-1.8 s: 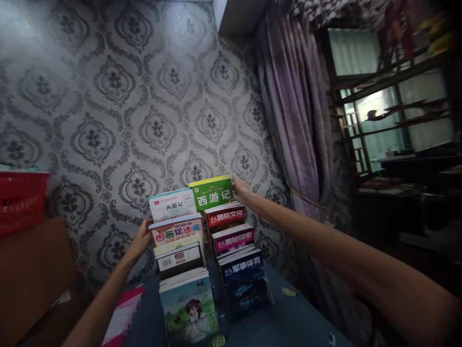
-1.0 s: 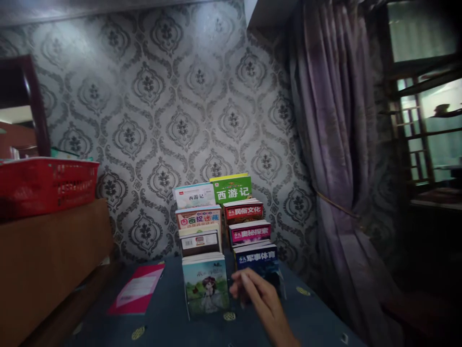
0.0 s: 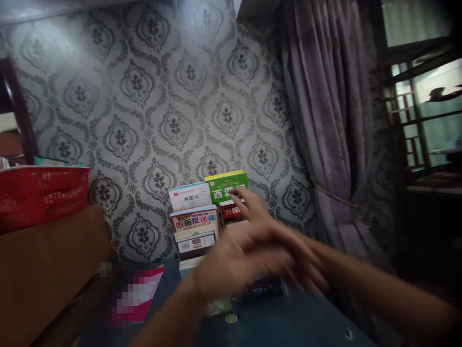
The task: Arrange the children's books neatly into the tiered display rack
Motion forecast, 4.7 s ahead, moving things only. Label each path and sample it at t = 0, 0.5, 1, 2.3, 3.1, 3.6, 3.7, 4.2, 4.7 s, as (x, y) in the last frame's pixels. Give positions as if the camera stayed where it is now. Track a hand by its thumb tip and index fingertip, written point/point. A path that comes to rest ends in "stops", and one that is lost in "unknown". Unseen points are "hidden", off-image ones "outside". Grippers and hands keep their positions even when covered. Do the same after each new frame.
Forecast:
green Journey to the West book: (225, 190) (229, 189) (230, 190) (231, 188) (229, 189) (232, 191) (231, 191) (228, 185) (230, 174)
left hand: (283, 242)/(292, 247) (194, 192)/(191, 189) (194, 190)/(188, 190) unknown
right hand: (232, 196)/(227, 196) (215, 179)/(211, 177) (213, 181)/(211, 180) (210, 185)/(210, 181) (242, 181)/(244, 175) (238, 182)/(242, 180) (236, 182)/(239, 179) (230, 171)/(235, 171) (234, 149)/(241, 150)

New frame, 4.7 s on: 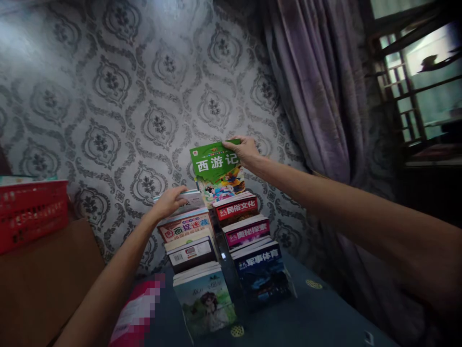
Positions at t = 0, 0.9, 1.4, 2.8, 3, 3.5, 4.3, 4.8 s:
green Journey to the West book: (217, 172) (185, 182) (181, 179) (175, 183) (175, 182) (167, 183) (177, 181) (173, 182)
white Journey to the West book: (188, 205) (190, 204) (181, 205) (179, 206) (180, 205) (194, 192) (225, 179) (209, 173)
blue little carp storybook: hidden hidden hidden hidden hidden (165, 206) (180, 202) (174, 203)
left hand: (185, 201)/(189, 195) (183, 199)/(188, 191) (172, 180)/(171, 183) (163, 191)/(165, 195) (164, 191)/(165, 195) stops
right hand: (219, 142)/(228, 143) (184, 164)/(192, 164) (185, 159)/(193, 161) (192, 200)/(198, 202) (191, 200)/(198, 202) (203, 184)/(211, 186) (231, 166)/(239, 168) (221, 152)/(229, 155)

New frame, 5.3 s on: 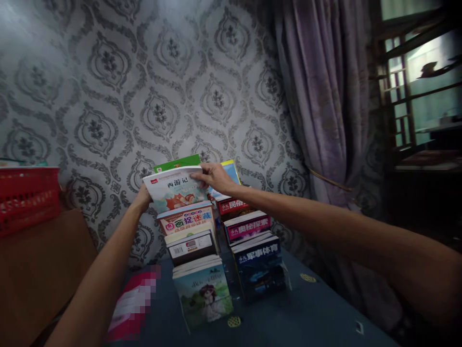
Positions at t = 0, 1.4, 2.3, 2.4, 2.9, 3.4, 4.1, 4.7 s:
white Journey to the West book: (177, 191) (225, 174) (223, 177) (223, 174) (222, 181) (227, 177) stops
right hand: (189, 175)/(194, 178) (231, 159)/(237, 159) (225, 160)/(231, 160) (224, 159)/(231, 160) (228, 169)/(234, 171) (197, 168)/(194, 168) (192, 163)/(191, 172) (186, 182)/(185, 180)

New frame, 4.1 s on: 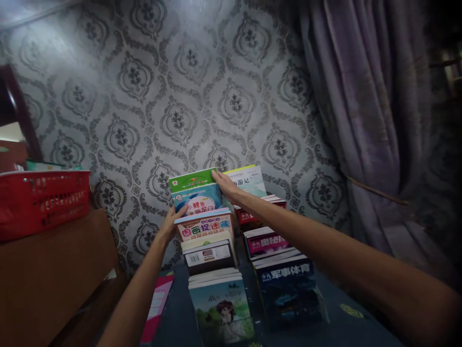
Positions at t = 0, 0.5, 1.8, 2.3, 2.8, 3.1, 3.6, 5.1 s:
left hand: (190, 205)/(191, 202) (191, 210)/(194, 211) (191, 208)/(186, 191) (189, 199)/(174, 184) (232, 189)/(226, 179) (233, 187)/(227, 181) (237, 179)/(230, 180) (229, 179)/(221, 180)
right hand: (209, 169)/(208, 177) (203, 187)/(202, 185) (207, 196)/(201, 181) (236, 189)/(237, 178) unknown

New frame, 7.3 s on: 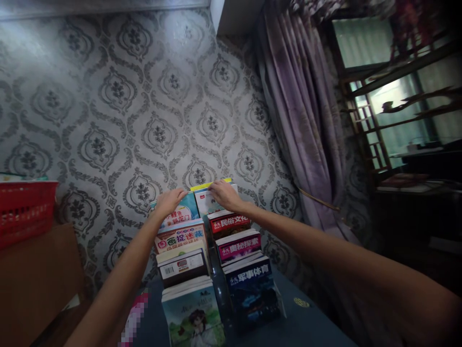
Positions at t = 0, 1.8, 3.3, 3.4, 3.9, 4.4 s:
left hand: (187, 192)/(183, 198) (164, 238)/(169, 224) (154, 201)/(159, 202) (154, 201)/(159, 201) (156, 201)/(159, 197) (168, 194)/(172, 191)
right hand: (211, 192)/(208, 191) (190, 196)/(188, 194) (198, 197)/(201, 192) (197, 198)/(202, 191) (198, 198)/(201, 192) (211, 187)/(209, 181)

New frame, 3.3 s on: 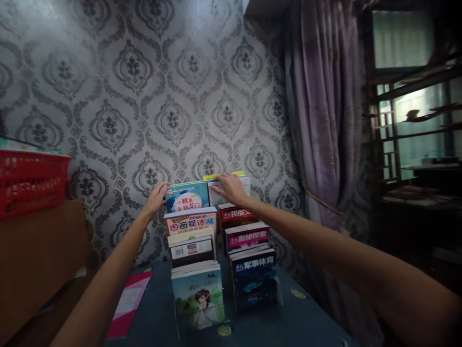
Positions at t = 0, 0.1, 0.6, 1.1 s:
left hand: (168, 185)/(172, 186) (168, 185)/(172, 186) (169, 186)/(172, 182) (184, 180)/(187, 177)
right hand: (211, 186)/(214, 182) (210, 187)/(215, 181) (211, 187)/(214, 181) (225, 177)/(223, 171)

